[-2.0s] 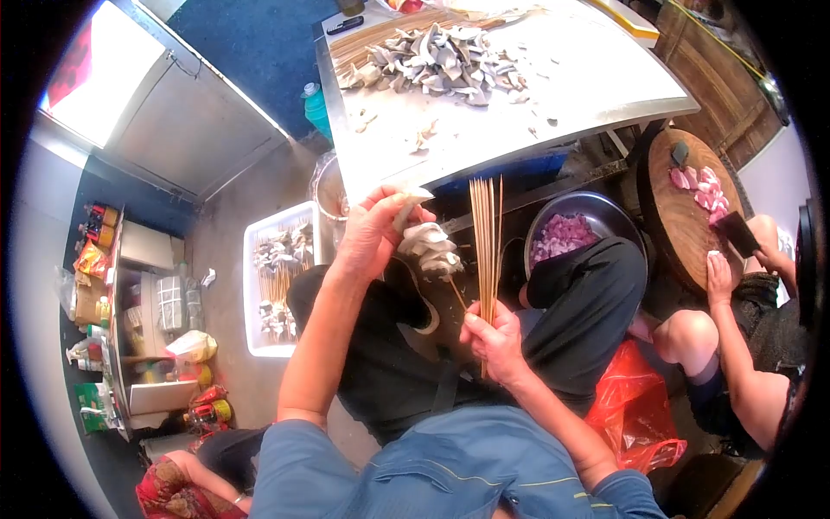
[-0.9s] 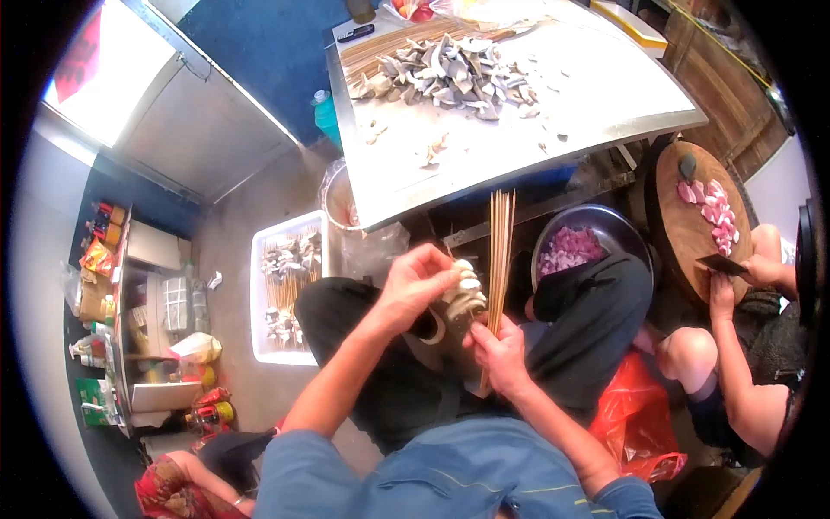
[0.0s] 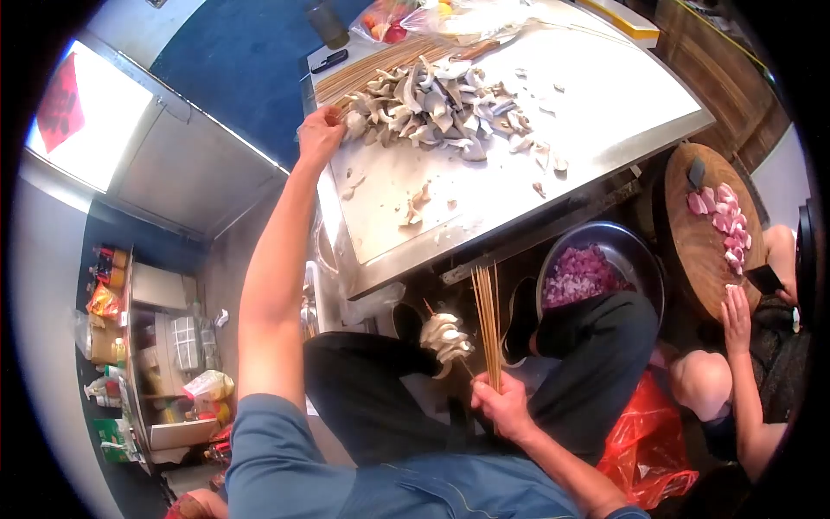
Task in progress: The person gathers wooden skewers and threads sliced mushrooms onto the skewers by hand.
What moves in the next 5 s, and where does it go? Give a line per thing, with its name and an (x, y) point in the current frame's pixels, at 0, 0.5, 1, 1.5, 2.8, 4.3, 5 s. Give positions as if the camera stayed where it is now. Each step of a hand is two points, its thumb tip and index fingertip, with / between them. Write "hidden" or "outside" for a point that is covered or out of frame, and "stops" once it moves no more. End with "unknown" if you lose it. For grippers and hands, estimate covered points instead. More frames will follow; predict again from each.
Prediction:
skewer loaded with mushroom slices: (450, 345) (449, 346) (451, 346) hidden (449, 346) (433, 316) (376, 315)
gray mushroom slice: (353, 121) (353, 126) (392, 198) (424, 299) (439, 321) (420, 287) (364, 291)
left hand: (341, 125)/(341, 112) (349, 144)/(350, 141) (375, 210)/(375, 204) (414, 299)/(412, 284) (425, 319)/(423, 308) (415, 302)/(425, 287) (374, 306)/(366, 280)

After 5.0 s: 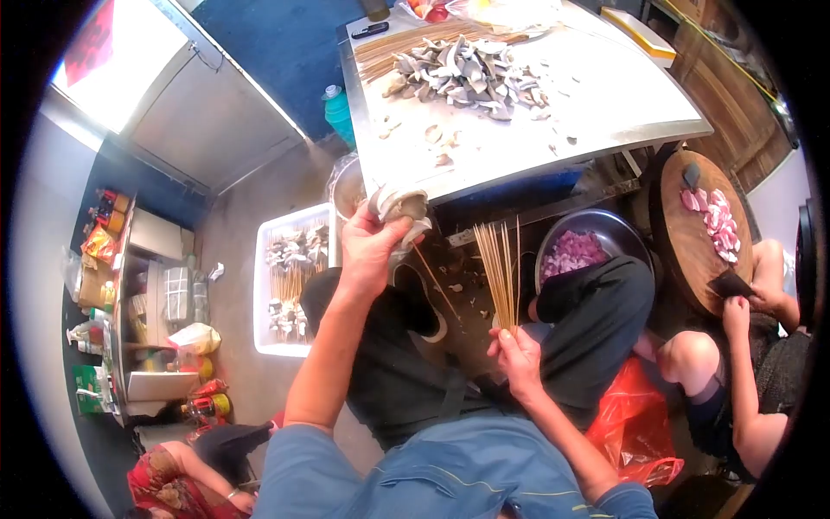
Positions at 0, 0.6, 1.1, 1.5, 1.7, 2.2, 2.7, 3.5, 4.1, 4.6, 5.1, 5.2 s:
bundle of wooden skewers: (503, 288) (472, 296) (472, 296) (472, 293) (477, 291) (494, 290) (498, 290) (502, 294) (498, 291) (500, 296) stops
skewer loaded with mushroom slices: (407, 228) (418, 235) (413, 236) (414, 236) (414, 237) (419, 242) (431, 249) (446, 269) (440, 272) (445, 284) (454, 291) (459, 297)
gray mushroom slice: (401, 202) (412, 213) (405, 215) (406, 216) (407, 216) (410, 220) (422, 225) (435, 245) (431, 244) (439, 258) (447, 263) (454, 271)
single wooden skewer: hidden hidden hidden hidden hidden (457, 296) (463, 299) (469, 309) (465, 309) (468, 319) (472, 322) (475, 327)
left hand: (407, 217)/(402, 197) (416, 226)/(412, 209) (408, 228)/(404, 209) (411, 229)/(406, 209) (413, 232)/(407, 211) (414, 235)/(408, 217) (427, 245)/(427, 226) (443, 264)/(443, 246) (414, 246)/(414, 239) (426, 260)/(426, 254) (435, 270)/(434, 264) (443, 275)/(441, 271)
right hand: (503, 333)/(491, 333) (477, 347)/(472, 344) (474, 348)/(472, 347) (474, 345)/(471, 345) (475, 343)/(473, 343) (483, 340)/(486, 340) (486, 338)/(488, 340) (485, 341)/(489, 340) (483, 337)/(487, 335) (484, 344)/(486, 343) stops

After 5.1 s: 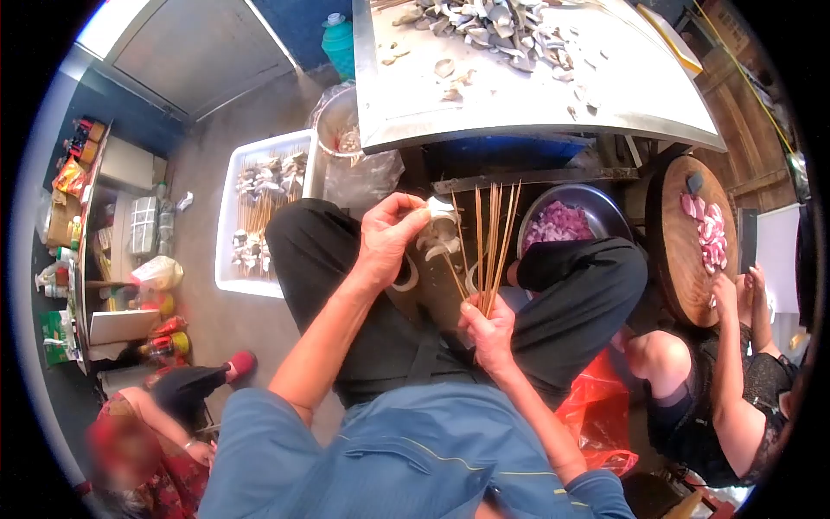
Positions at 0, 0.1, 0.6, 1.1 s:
bundle of wooden skewers: (493, 257) (494, 255) (490, 242) (484, 226)
skewer loaded with mushroom slices: (441, 240) (445, 247) (440, 233) (447, 263)
gray mushroom slice: (440, 208) (445, 217) (436, 201) (449, 233)
left hand: (425, 213)/(424, 206) (432, 220)/(431, 216) (420, 201)/(422, 196) (439, 233)/(442, 229)
right hand: (465, 304)/(470, 301) (466, 304)/(471, 302) (466, 289)/(469, 290) (453, 282)/(451, 275)

